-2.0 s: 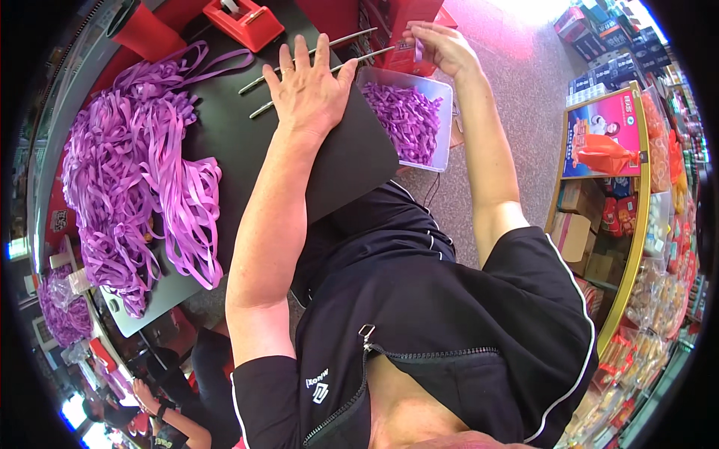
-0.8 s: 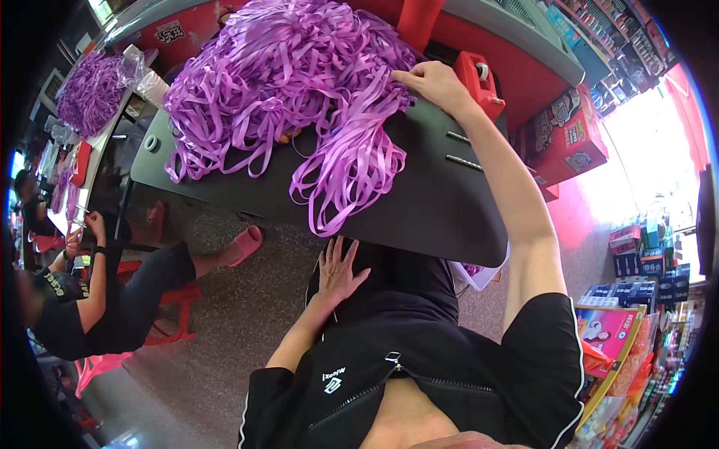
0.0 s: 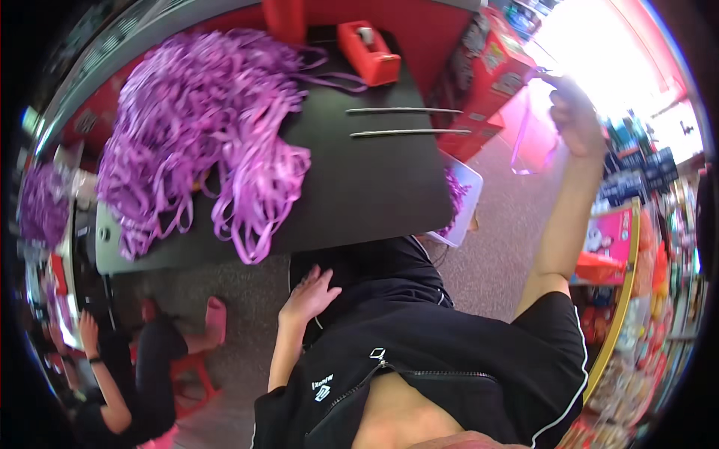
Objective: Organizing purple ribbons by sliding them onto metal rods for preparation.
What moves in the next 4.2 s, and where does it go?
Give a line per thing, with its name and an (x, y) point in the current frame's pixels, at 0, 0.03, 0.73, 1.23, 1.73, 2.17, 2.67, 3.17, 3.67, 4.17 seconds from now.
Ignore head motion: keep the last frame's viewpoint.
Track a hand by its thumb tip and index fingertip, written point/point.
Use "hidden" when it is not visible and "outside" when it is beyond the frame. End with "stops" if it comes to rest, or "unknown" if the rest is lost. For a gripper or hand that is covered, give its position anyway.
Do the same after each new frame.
purple ribbon loop: (520, 132) (528, 132) (532, 191) (479, 143) (448, 116) (444, 118) (442, 126) (432, 140) (427, 150) (421, 152)
left hand: (337, 290)/(327, 267) (344, 289)/(338, 268) (515, 175)/(515, 157) (503, 122)/(504, 123) (441, 93)/(443, 89) (447, 107)/(445, 102) stops
right hand: (563, 80)/(546, 71) (559, 87)/(545, 83) (552, 171)/(542, 173) (506, 140)/(502, 134) (451, 126)/(448, 121) (452, 125)/(448, 121) (439, 127)/(434, 125) (420, 169)/(422, 165) (411, 190)/(412, 185) (404, 200)/(403, 194)

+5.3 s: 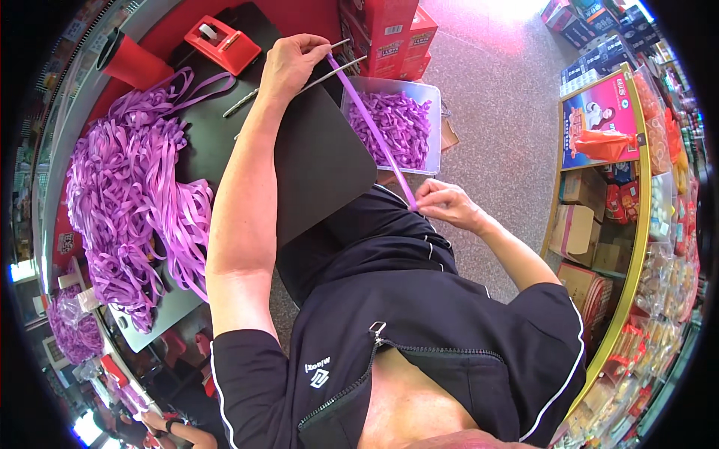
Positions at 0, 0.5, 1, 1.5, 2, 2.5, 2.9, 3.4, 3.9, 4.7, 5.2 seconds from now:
purple ribbon loop: (372, 127) (374, 125) (373, 14) (356, 11) (397, 106) (378, 63) (318, 20) (326, 41) (339, 72) (360, 93) (344, 67)
left hand: (326, 47)/(323, 44) (325, 46)/(327, 41) (327, 46)/(328, 41) (327, 48)/(327, 38) (324, 47)/(330, 39) (325, 47)/(326, 39) (316, 61)/(311, 26) (317, 62)/(308, 36) (316, 62)/(322, 49) stops
right hand: (421, 213)/(416, 206) (438, 224)/(422, 208) outside outside (483, 199)/(474, 182) (447, 52)/(419, 42) outside outside/(292, 2) (323, 59)/(318, 64) (406, 139)/(399, 143) (392, 59)/(371, 71)

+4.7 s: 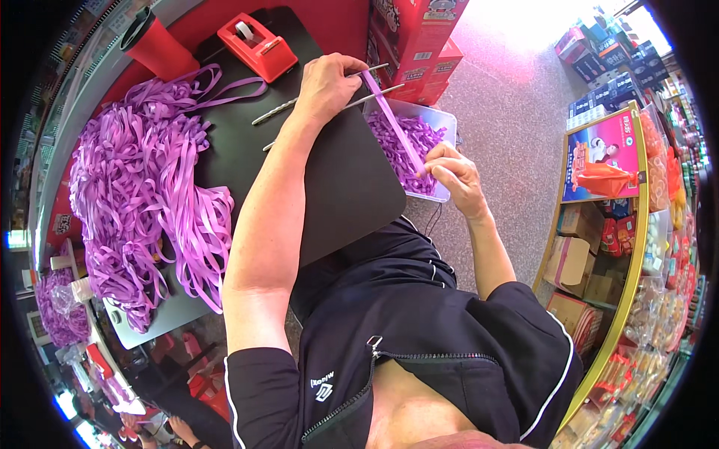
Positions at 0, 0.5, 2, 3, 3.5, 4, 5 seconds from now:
purple ribbon loop: (392, 119) (383, 93) (365, 62) (375, 84) (375, 85) (377, 98) hidden
left hand: (354, 77)/(361, 66) (355, 78)/(361, 66) (354, 79)/(350, 53) (355, 78)/(350, 58) (354, 76)/(358, 54) (374, 74)/(379, 80) (332, 60)/(373, 45)
right hand: (432, 171)/(424, 173) (439, 97)/(414, 104) (364, 15)/(346, 25) (381, 91)/(374, 91) (405, 89)/(384, 101) (398, 84)/(381, 96) (264, 25)/(273, 33)

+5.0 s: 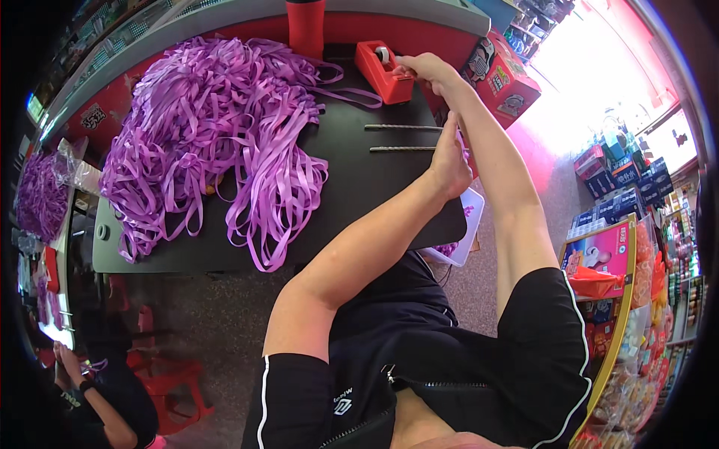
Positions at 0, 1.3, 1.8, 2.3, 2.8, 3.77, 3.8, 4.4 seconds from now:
piece of clear tape: (393, 63) (403, 76) (403, 75) (404, 76) (480, 116) (479, 135) stops
left hand: (455, 110)/(473, 115) (455, 110)/(482, 115) (452, 109)/(484, 118) (445, 105)/(483, 111) (456, 117)/(471, 120) (473, 133)/(472, 132) stops
right hand: (399, 61)/(399, 71) (413, 79)/(416, 90) (411, 80)/(413, 90) (409, 82)/(413, 90) (489, 115)/(483, 122) (489, 136)/(482, 140) (489, 136)/(481, 140) (484, 154)/(488, 146)

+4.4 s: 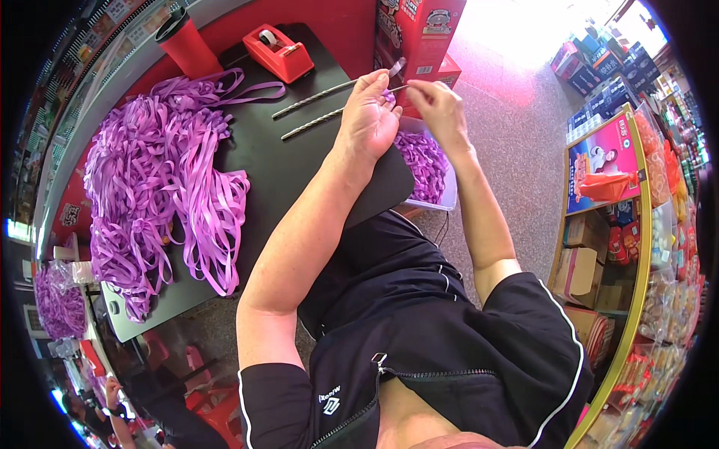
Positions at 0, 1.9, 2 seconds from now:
piece of clear tape: (398, 66) (377, 78) (377, 78)
left hand: (383, 74)/(382, 71) (356, 73)/(363, 71) (355, 74)/(362, 71)
right hand: (412, 87)/(417, 77) (379, 86)/(387, 89) (378, 86)/(387, 88)

